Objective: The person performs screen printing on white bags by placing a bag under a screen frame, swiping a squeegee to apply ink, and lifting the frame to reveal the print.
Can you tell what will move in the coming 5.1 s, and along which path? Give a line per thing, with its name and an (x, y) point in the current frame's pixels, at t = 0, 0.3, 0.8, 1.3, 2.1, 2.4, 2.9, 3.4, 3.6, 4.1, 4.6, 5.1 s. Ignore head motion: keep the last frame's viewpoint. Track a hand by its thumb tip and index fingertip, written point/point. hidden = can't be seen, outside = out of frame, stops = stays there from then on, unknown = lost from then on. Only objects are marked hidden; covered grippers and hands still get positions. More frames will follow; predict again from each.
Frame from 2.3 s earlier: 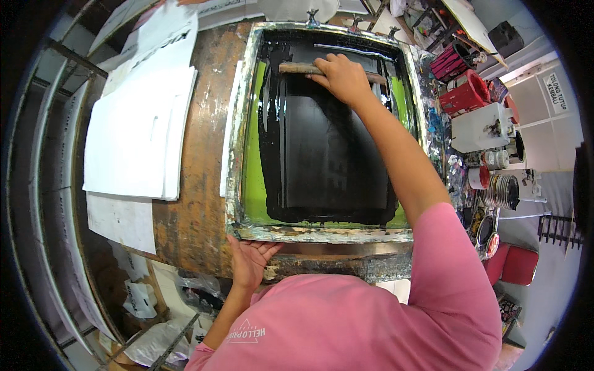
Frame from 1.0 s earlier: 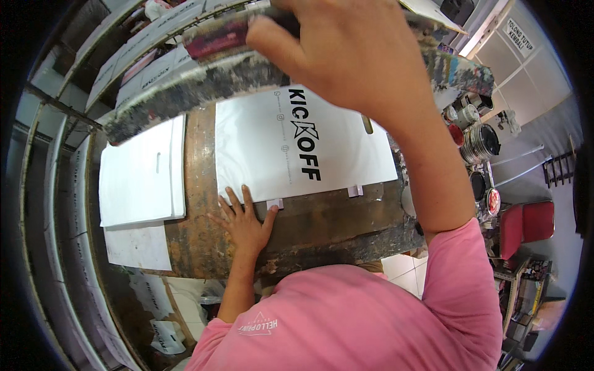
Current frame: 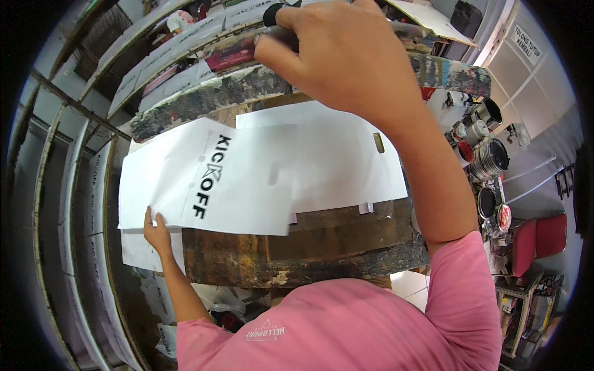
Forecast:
wooden squeegee: (320, 41) (331, 64) (344, 221) (320, 128) (321, 148) (336, 214) (328, 101) (309, 42) (311, 37) (315, 51) (326, 93) (340, 220)
screen printing frame: (311, 74) (315, 92) (320, 148) (321, 155) (319, 150) (323, 144) (315, 112) (305, 77) (305, 71) (303, 87) (304, 112) (313, 149)
white plastic bag: (218, 179) (194, 176) (194, 176) (194, 176) (194, 176) (194, 176) (194, 176) hidden hidden hidden hidden hidden
white plastic bag: (325, 158) (325, 158) hidden hidden hidden hidden (313, 175) (313, 158) (311, 143) (230, 178) (163, 202) (163, 202)
left hand: (158, 212)/(148, 206) (194, 200)/(194, 175) (240, 238)/(274, 232) (247, 247)/(274, 240) (239, 251)/(273, 240) (236, 246)/(270, 234) (281, 210)/(257, 188) (288, 204)/(264, 185) (255, 176)/(243, 162) (164, 220)/(159, 212) (204, 217)/(211, 181) (243, 239)/(278, 234)
right hand: (269, 36)/(303, 41) (283, 79)/(306, 34) (327, 237)/(328, 217) (307, 140)/(308, 127) (303, 158)/(310, 145) (315, 227)/(324, 210) (282, 117)/(308, 102) (264, 54)/(298, 46) (265, 48)/(298, 41) (270, 62)/(304, 56) (284, 110)/(301, 54) (325, 235)/(325, 217)

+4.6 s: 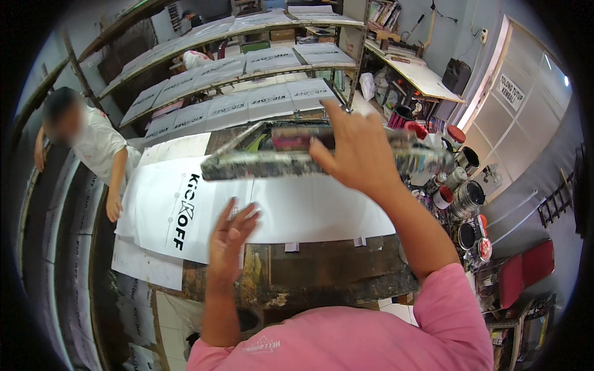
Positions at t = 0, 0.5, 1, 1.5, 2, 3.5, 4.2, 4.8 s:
wooden squeegee: (343, 138) (336, 250) (318, 167) (331, 206) (348, 200) (350, 108) (346, 196) (325, 156)
screen printing frame: (327, 150) (316, 190) (314, 197) (313, 191) (325, 175) (331, 132) (316, 173) (316, 192)
white plastic bag: (316, 206) (316, 206) (316, 206) (316, 206) (316, 206) (248, 211) (184, 217) (184, 217)
left hand: (226, 227)/(230, 201) (246, 263)/(275, 265) (249, 273)/(275, 269) (252, 268)/(277, 263) (216, 258)/(259, 234) (177, 237)/(171, 228) (224, 239)/(262, 217) (251, 264)/(282, 265)
right hand: (313, 147)/(329, 109) (322, 263)/(322, 248) (306, 175)/(309, 165) (319, 210)/(327, 204) (327, 213)/(337, 195) (324, 106)/(343, 106) (326, 207)/(338, 164) (320, 163)/(313, 150)

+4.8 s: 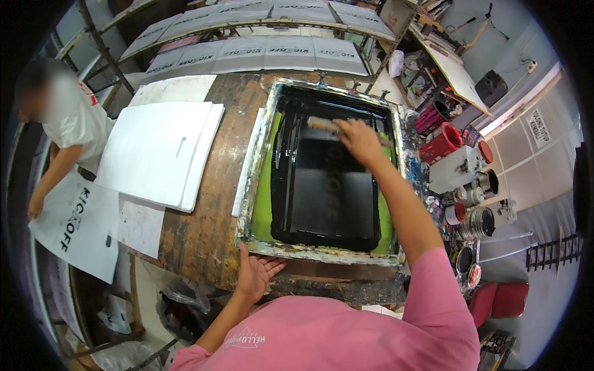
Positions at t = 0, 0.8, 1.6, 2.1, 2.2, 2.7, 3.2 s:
wooden squeegee: (349, 133) (337, 205) (381, 201) (418, 111) (417, 107) (418, 105) (415, 115)
screen printing frame: (329, 172) (327, 174) (363, 175) (392, 136) (390, 132) (393, 130) (386, 135)
white plastic bag: (327, 247) (327, 247) (327, 247) (329, 185) (329, 185) (289, 173) (205, 169)
left hand: (240, 241)/(273, 244) (236, 241)/(270, 243) (221, 240)/(260, 210) (291, 232)/(260, 202) (294, 224)/(265, 195) (207, 193)/(200, 177) (162, 199)/(144, 189)
right hand: (341, 138)/(336, 122) (320, 212)/(325, 197) (343, 204)/(366, 193) (383, 101)/(406, 105) (385, 95)/(407, 100) (384, 95)/(403, 99) (376, 105)/(398, 103)

